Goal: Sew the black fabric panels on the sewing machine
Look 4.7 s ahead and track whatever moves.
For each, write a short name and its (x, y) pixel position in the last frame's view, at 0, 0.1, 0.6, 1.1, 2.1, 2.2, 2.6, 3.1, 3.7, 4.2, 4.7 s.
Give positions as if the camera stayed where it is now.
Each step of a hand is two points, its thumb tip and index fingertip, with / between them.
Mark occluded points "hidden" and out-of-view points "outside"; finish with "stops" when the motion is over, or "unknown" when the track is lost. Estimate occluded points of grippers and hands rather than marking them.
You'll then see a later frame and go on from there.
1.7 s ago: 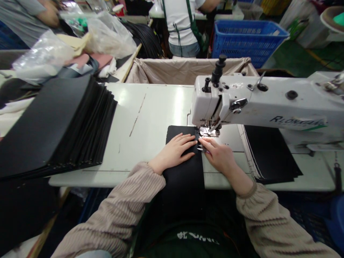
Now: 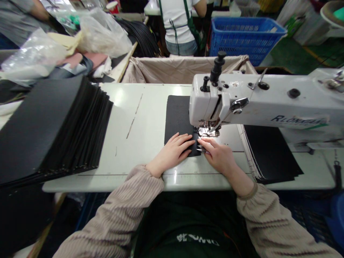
black fabric panel: (179, 127) (179, 125) (179, 115) (179, 109) (179, 108) (179, 109) (154, 147) (174, 171) (178, 173) (179, 173) (178, 182)
small thread snips: hidden hidden hidden hidden hidden hidden (238, 137) (233, 142) (238, 195) (225, 190) (234, 189)
right hand: (205, 151)/(199, 140) (205, 150)/(199, 140) (206, 151)/(199, 140) (206, 151)/(199, 140) (206, 150)/(200, 141) (206, 151)/(200, 141) (228, 138)/(218, 140) (220, 134)/(215, 141) (237, 198)/(235, 199) (227, 195)/(228, 198) (228, 195)/(229, 190)

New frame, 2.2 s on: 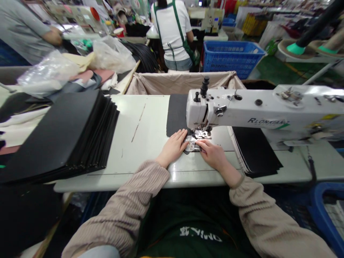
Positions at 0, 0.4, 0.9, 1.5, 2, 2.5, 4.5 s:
black fabric panel: (178, 115) (157, 148) (174, 168) (177, 169) (178, 169) (178, 174) hidden
small thread snips: hidden (225, 136) (221, 139) (229, 186) (219, 184) (226, 182) (254, 173)
left hand: (189, 141)/(188, 130) (153, 165)/(154, 156) (152, 179)/(159, 173) (213, 183)/(212, 185) (215, 184)/(213, 186) (202, 201)/(196, 203) (63, 164)/(72, 151)
right hand: (202, 150)/(196, 143) (217, 137)/(210, 139) (210, 133)/(207, 139) (228, 188)/(227, 190) (221, 188)/(221, 191) (220, 186)/(222, 184) (255, 177)/(251, 165)

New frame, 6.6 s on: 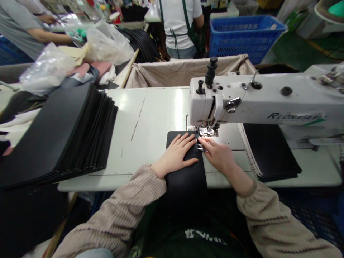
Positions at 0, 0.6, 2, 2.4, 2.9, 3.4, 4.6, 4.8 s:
black fabric panel: (186, 173) (186, 173) (183, 148) (182, 138) (180, 127) (179, 116) (180, 111) (180, 111)
left hand: (197, 161)/(199, 141) (197, 160)/(198, 140) (194, 154)/(198, 144) (193, 153)/(198, 144) (192, 150)/(197, 143) (192, 148)/(196, 139) (194, 142)/(195, 132) (194, 142)/(195, 132)

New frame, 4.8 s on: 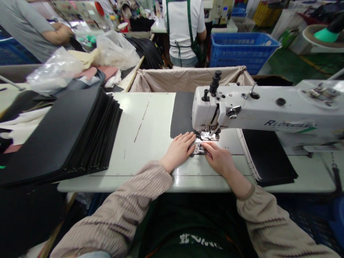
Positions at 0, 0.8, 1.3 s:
black fabric panel: (183, 115) (165, 137) (180, 177)
left hand: (195, 146)/(197, 136) (169, 152)/(167, 144) (167, 187)/(164, 186)
right hand: (207, 153)/(201, 144) (208, 154)/(202, 146) (226, 168)/(221, 159)

